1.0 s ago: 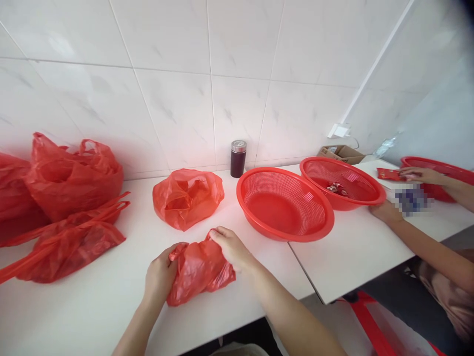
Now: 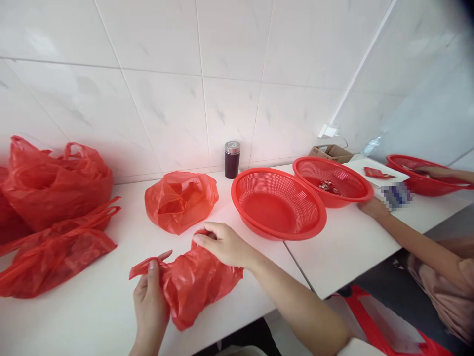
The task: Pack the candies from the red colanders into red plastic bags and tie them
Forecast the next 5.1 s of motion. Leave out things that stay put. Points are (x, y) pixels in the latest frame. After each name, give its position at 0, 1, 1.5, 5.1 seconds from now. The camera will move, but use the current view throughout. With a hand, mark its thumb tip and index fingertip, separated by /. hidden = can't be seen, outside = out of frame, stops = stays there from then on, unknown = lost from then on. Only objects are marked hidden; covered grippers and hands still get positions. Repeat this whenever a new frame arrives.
red plastic bag: (199, 284) (199, 265) (195, 262) (37, 294)
red plastic colander: (333, 182) (333, 182) (333, 182) (255, 224)
handful of red wrapped candies: (327, 187) (327, 187) (327, 187) (250, 222)
right hand: (188, 240)/(191, 249) (221, 233)/(228, 243) (226, 228)/(232, 237) (317, 236)/(315, 226)

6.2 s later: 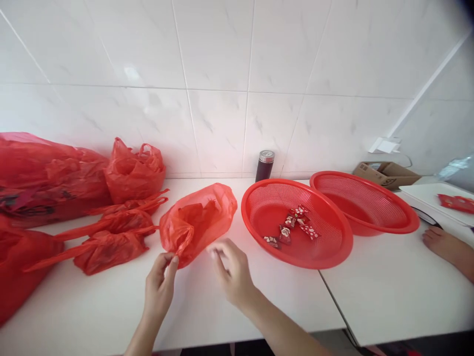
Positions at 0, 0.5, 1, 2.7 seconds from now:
red plastic bag: (179, 235) (200, 263) (244, 283) (203, 281)
thin orange-red plastic bag: (201, 218) (221, 230) (201, 200) (189, 194)
left hand: (177, 257)/(178, 261) (184, 243)/(186, 248) (168, 192)/(165, 190) (199, 278)/(182, 247)
right hand: (213, 255)/(208, 252) (199, 280)/(195, 274) (258, 319)/(253, 308) (221, 314)/(213, 276)

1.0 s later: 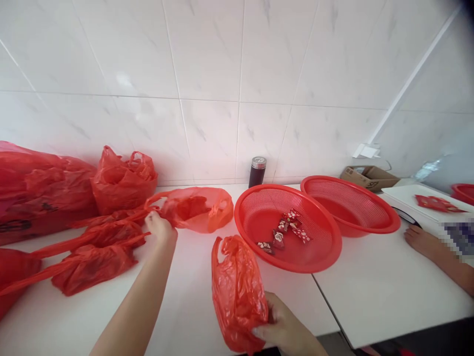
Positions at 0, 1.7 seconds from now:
red plastic bag: (238, 294) (196, 294)
thin orange-red plastic bag: (194, 209) (181, 203)
left hand: (159, 202)/(156, 199) (192, 292)/(174, 259)
right hand: (253, 332)/(248, 320) (215, 330)/(206, 289)

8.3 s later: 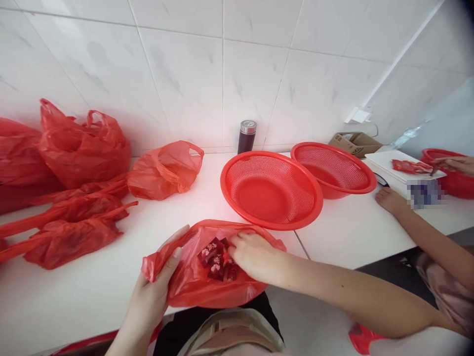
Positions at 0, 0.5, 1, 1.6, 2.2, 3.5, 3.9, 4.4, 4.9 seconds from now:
red plastic bag: (218, 275) (216, 272) (190, 298) (173, 259) (159, 252) (180, 258) (192, 249) (195, 238) (196, 237)
red candy with white dots: (233, 267) (241, 258) hidden hidden hidden hidden hidden hidden hidden
right hand: (235, 255)/(231, 257) (291, 255)/(288, 266) (274, 189)/(259, 192) (195, 192)/(187, 187) (186, 188)/(189, 195) (223, 232)/(222, 240) (217, 238)/(223, 236) (223, 228)/(224, 226) (223, 227)/(223, 228)

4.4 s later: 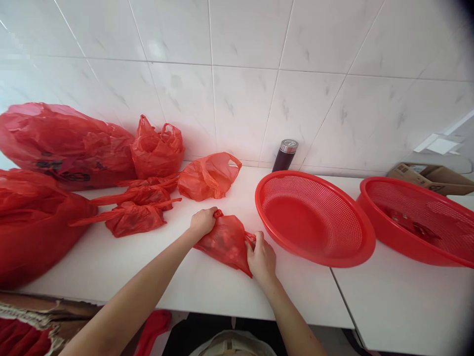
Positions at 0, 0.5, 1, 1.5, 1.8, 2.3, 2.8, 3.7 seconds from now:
red plastic bag: (225, 243) (225, 243) (213, 256) (217, 277) (173, 271) (105, 233) stops
red plastic colander: (419, 222) (419, 222) (419, 222) (419, 222) (419, 222) (419, 222) (444, 218) (449, 185)
batch of red wrapped candies: (413, 226) (413, 226) (413, 226) (413, 226) (413, 226) (413, 226) (437, 221) (444, 186)
left hand: (218, 218)/(215, 215) (218, 220)/(216, 215) (201, 223)/(198, 223) (226, 253)/(231, 245) (174, 249)/(177, 246) (183, 237)/(188, 230) (249, 227)/(249, 219) (328, 222)/(328, 220)
right hand: (251, 241)/(252, 240) (251, 240)/(251, 241) (255, 253)/(256, 267) (264, 252)/(259, 266) (257, 252)/(257, 261) (280, 271)/(271, 259) (421, 245)/(443, 246) (448, 265)/(471, 261)

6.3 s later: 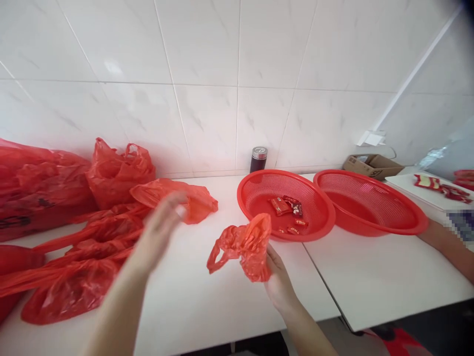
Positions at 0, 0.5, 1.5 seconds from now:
red plastic bag: (244, 247) (249, 261) (221, 295)
left hand: (183, 210)/(182, 195) (208, 268)/(208, 253) (188, 272)/(188, 277)
right hand: (260, 248)/(251, 246) (258, 258)/(250, 256) (257, 286)/(246, 282)

